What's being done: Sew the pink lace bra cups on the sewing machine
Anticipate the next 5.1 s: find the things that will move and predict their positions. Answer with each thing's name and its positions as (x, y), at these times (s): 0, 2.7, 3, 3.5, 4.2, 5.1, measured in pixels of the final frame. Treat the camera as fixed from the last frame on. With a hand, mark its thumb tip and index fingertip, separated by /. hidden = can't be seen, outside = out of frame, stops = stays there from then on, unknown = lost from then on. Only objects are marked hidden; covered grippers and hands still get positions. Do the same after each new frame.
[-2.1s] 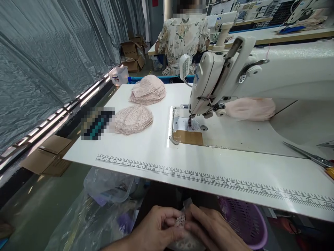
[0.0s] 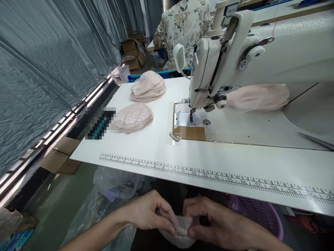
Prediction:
pink lace bra cup with mesh lining: (180, 232) (171, 225) (172, 231) (172, 231) (171, 232) (178, 236)
left hand: (180, 235)/(181, 232) (169, 239)/(161, 231) (169, 241)/(160, 234) (171, 242)/(166, 229) (169, 241)/(169, 235) (172, 245)/(171, 240)
right hand: (191, 235)/(192, 239) (176, 226)/(181, 237) (173, 234)/(174, 236) (173, 231)/(175, 234) (176, 234)/(175, 234) (181, 228)/(184, 240)

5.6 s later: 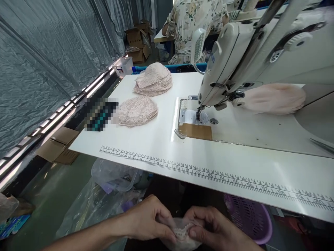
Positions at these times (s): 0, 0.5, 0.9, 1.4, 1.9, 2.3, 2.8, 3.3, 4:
pink lace bra cup with mesh lining: (181, 234) (183, 245) (182, 246) (182, 246) (180, 244) (179, 239) (178, 236) (179, 236) (180, 238)
left hand: (178, 247)/(177, 239) outside/(176, 248) outside outside (177, 247)/(179, 245) (175, 248)/(177, 242) (170, 243)/(172, 239) (166, 238)/(172, 237) outside/(176, 243)
right hand: (186, 231)/(187, 237) (197, 248)/(201, 246) outside/(192, 248) outside outside (182, 242)/(184, 245) (187, 234)/(194, 243) (187, 231)/(193, 241) (183, 239)/(187, 244)

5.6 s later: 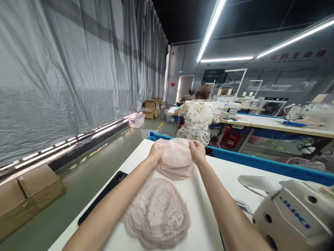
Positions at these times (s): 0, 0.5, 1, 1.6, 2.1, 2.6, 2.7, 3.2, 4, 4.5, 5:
left hand: (167, 141)/(165, 140) (173, 220)/(179, 219) (171, 215)/(176, 223) (179, 221)/(176, 208) unknown
right hand: (189, 140)/(191, 139) (178, 174)/(175, 174) (191, 216)/(181, 216) (182, 206)/(182, 214) unknown

